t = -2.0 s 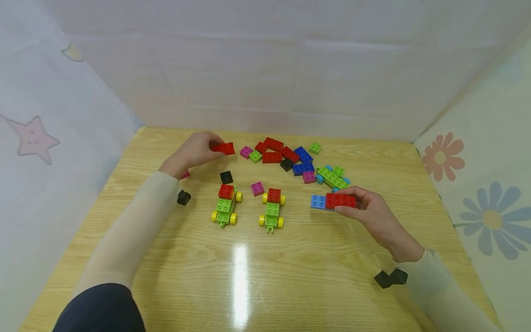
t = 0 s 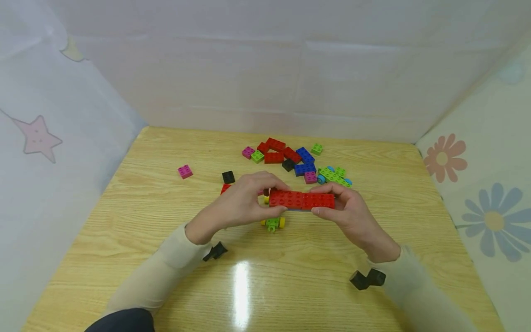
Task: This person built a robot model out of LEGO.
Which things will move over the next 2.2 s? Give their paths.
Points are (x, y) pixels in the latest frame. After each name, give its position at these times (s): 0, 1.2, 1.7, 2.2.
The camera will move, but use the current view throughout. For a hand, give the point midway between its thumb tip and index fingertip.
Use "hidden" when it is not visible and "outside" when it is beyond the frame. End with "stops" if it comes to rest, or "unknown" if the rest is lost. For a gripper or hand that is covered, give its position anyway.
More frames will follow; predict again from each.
red 2x4 brick: (286, 199) (281, 196) (278, 192) (268, 182)
red brick with light blue brick underneath: (318, 201) (312, 197) (309, 195) (297, 189)
left hand: (280, 203) (278, 201) (277, 196) (264, 182)
right hand: (304, 203) (298, 197) (297, 195) (295, 190)

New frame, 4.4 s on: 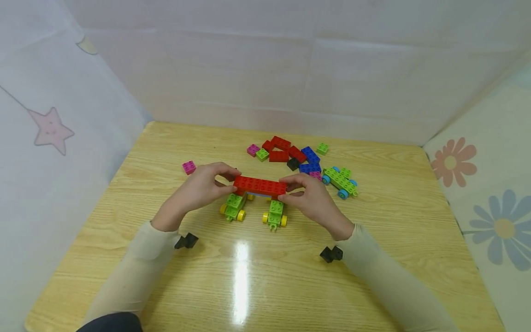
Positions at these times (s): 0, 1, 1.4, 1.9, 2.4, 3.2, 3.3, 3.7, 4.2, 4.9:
red 2x4 brick: (247, 184) (249, 184) (248, 185) (247, 184) (248, 185) (248, 184) (250, 183) (255, 181) (257, 183) (259, 182)
red brick with light blue brick underneath: (272, 188) (273, 188) (273, 189) (272, 187) (273, 187) (273, 187) (275, 185) (279, 183) (282, 185) (284, 185)
green LEGO cart with yellow wheels: (235, 204) (239, 203) (239, 203) (240, 203) (239, 202) (241, 202) (242, 201) (247, 201) stops
green LEGO cart with yellow wheels: (275, 208) (277, 208) (276, 208) (275, 207) (276, 208) (276, 207) (278, 205) (283, 203) stops
right hand: (272, 190) (272, 190) (272, 190) (272, 190) (272, 191) (274, 189) (274, 187) (280, 185) (283, 187) (285, 187)

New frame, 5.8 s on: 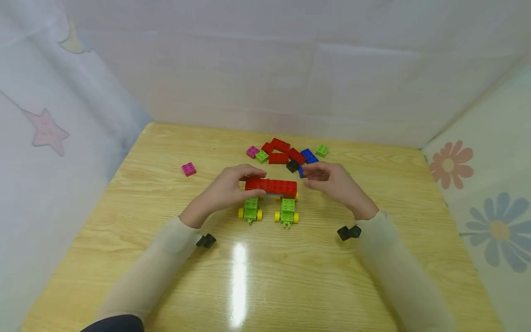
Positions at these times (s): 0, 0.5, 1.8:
right hand: (296, 176) (288, 164) (286, 165)

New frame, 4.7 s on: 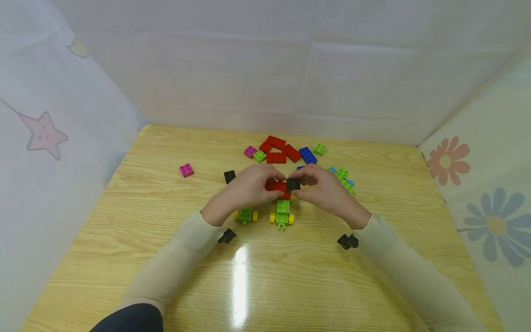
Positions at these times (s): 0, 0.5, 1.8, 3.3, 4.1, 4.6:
left hand: (277, 187) (277, 187) (253, 179) (224, 177) stops

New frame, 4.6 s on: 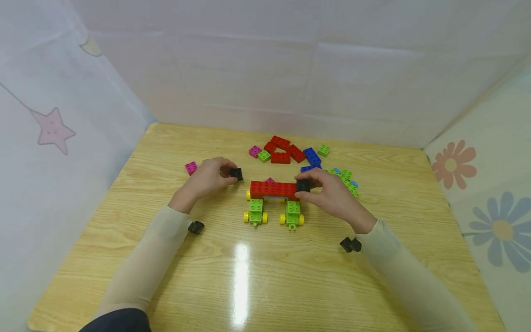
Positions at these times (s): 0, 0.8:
black 2x2 brick: (236, 173) (250, 175)
left hand: (229, 175) (244, 178)

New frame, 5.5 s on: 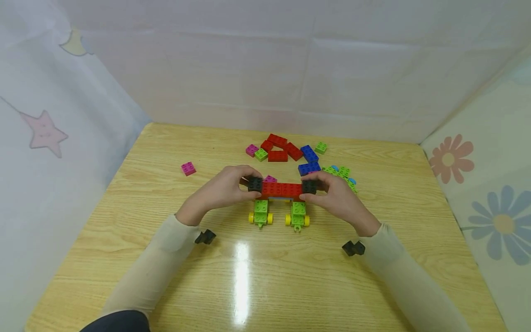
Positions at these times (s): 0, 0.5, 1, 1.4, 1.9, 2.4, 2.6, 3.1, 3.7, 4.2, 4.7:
red 2x4 brick: (270, 189) (267, 190) (265, 189) (263, 191) (260, 193) stops
red brick with light blue brick underneath: (291, 191) (287, 191) (285, 191) (283, 193) (280, 195) stops
green LEGO cart with yellow wheels: (261, 208) (257, 209) (255, 208) (253, 209) (250, 213) (247, 215) stops
green LEGO cart with yellow wheels: (298, 210) (294, 211) (291, 211) (290, 212) (287, 214) (284, 218) stops
black 2x2 brick: (309, 186) (305, 187) (302, 187) (299, 189) (297, 192) stops
black 2x2 brick: (255, 184) (251, 186) (249, 185) (246, 186) (242, 187) stops
left hand: (255, 189) (249, 190) (250, 190) (249, 191) (246, 194) (242, 197) stops
right hand: (293, 188) (292, 189) (291, 189) (294, 185) (297, 179) (294, 174) (296, 172) (308, 159) (318, 149) stops

